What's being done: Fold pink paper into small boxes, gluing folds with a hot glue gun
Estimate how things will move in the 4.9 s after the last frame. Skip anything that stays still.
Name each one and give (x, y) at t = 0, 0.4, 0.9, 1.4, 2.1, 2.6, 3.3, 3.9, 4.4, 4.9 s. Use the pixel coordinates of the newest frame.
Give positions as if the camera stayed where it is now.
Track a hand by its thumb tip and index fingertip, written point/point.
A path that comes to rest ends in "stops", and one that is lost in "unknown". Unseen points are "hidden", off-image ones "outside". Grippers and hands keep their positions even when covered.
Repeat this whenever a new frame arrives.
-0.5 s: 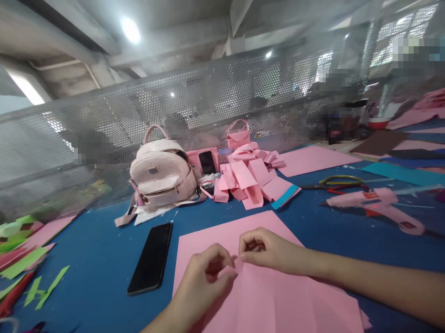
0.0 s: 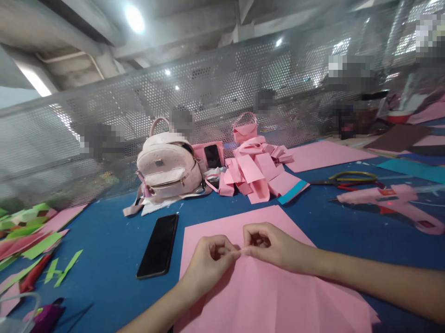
creased pink paper sheet: (263, 296) (270, 282) (265, 298) (267, 302) (271, 305) (274, 300) (273, 301) (275, 307) (268, 289) (241, 238)
left hand: (241, 250)/(234, 261) (227, 231)/(225, 235) (244, 253)/(222, 271) (242, 254)/(221, 271) (241, 250)/(242, 254) (235, 242)/(230, 256) (220, 230)/(220, 239) (246, 256)/(231, 277) (220, 233)/(203, 250) (200, 226)/(207, 211)
right hand: (245, 250)/(254, 251) (252, 233)/(262, 233) (242, 251)/(248, 251) (243, 248)/(256, 249) (248, 251)/(253, 251) (248, 244)/(259, 246) (250, 244)/(261, 244) (245, 258)/(252, 257) (250, 232)/(260, 233) (257, 207)/(253, 207)

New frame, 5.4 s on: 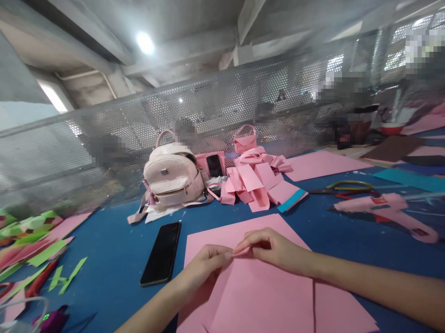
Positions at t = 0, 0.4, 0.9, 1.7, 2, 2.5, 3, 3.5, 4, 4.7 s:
creased pink paper sheet: (256, 298) (262, 301) (255, 296) (264, 290) (250, 262) (235, 254) (234, 251) (245, 245) stops
left hand: (233, 253)/(232, 266) (238, 260)/(221, 274) (231, 254)/(215, 270) (244, 272)/(250, 256) (209, 255)/(225, 239) (196, 223)/(193, 235) (194, 221)/(188, 238) (204, 231)/(204, 221) (211, 241)/(213, 227) (209, 239)/(212, 227)
right hand: (249, 251)/(236, 254) (248, 266)/(245, 265) (251, 242)/(264, 243) (252, 233)/(270, 243) (257, 209)/(269, 219) (253, 212)/(255, 216) (254, 208)/(254, 214) (257, 205)/(257, 205) (258, 204)/(256, 204) (253, 221)/(247, 215)

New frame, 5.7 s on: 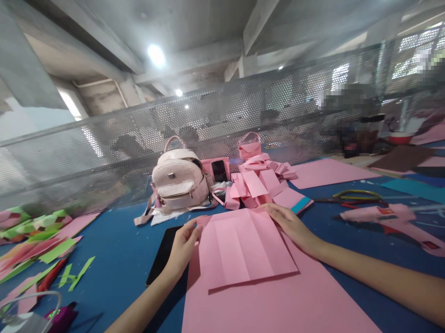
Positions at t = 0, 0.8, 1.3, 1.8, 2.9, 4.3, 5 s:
creased pink paper sheet: (245, 248) (244, 246) (244, 247) (243, 251) (235, 251) (250, 249) (245, 255)
left hand: (204, 225)/(206, 223) (214, 237)/(213, 226) (214, 238)/(216, 229) (207, 228)/(210, 223) (201, 226)/(201, 213) (223, 272)/(233, 232) (197, 225)/(198, 222)
right hand: (265, 207)/(259, 211) (260, 216)/(254, 213) (258, 219)/(253, 217) (261, 211)/(258, 216) (259, 235)/(249, 219) (257, 217)/(256, 214) (262, 239)/(249, 219)

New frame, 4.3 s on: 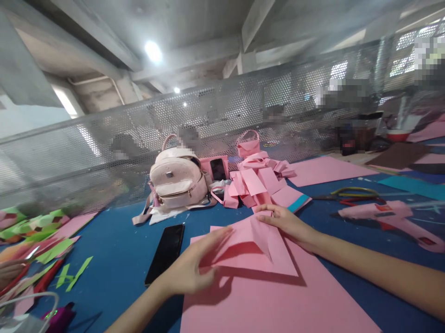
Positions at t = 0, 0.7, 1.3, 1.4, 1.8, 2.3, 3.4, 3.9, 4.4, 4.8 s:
creased pink paper sheet: (249, 248) (244, 253) (233, 251) (233, 251) (234, 254) (236, 249) (234, 246) stops
left hand: (221, 271)/(231, 231) (195, 224)/(196, 221) (189, 215)/(188, 220) (188, 215)/(188, 220) (189, 215)/(186, 222) (195, 219)/(199, 218) (209, 232)/(212, 239) (208, 232)/(208, 228) (211, 235)/(210, 229) (212, 238)/(210, 232)
right hand: (256, 215)/(255, 212) (260, 237)/(247, 217) (259, 245)/(245, 226) (260, 247)/(245, 226) (262, 253)/(244, 230) (260, 241)/(248, 226) (257, 224)/(258, 227) (256, 225)/(263, 229) (256, 227)/(259, 228) (258, 224)/(263, 228)

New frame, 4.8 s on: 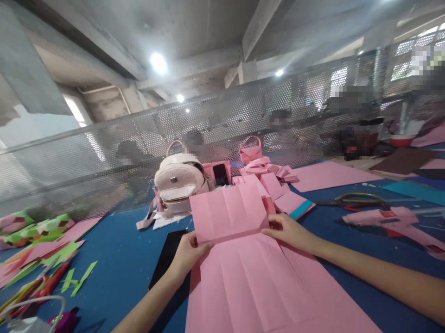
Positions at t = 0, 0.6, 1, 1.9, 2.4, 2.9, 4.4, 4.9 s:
creased pink paper sheet: (236, 252) (239, 251) (239, 250) (240, 260) (245, 266) (246, 259) (238, 246) (245, 250)
left hand: (216, 242)/(214, 237) (212, 235)/(210, 240) (215, 240)/(213, 235) (218, 243)/(214, 240) (205, 227)/(209, 223) (210, 232)/(211, 233) (264, 274)/(269, 270) unknown
right hand: (260, 229)/(266, 233) (261, 228)/(265, 232) (262, 229)/(267, 231) (259, 241)/(268, 240) (264, 242)/(257, 237) (261, 239)/(272, 235) (274, 241)/(274, 243) (295, 231)/(275, 241)

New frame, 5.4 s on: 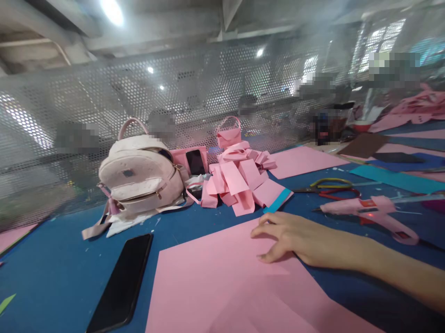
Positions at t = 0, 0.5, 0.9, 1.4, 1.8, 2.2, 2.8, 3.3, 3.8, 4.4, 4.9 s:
creased pink paper sheet: (223, 295) (235, 313) (223, 318) (231, 328) (232, 317) (238, 307) (218, 286) (195, 303) (198, 325) (218, 331) (229, 304)
right hand: (284, 249)/(262, 272) (296, 332)/(258, 297) unknown

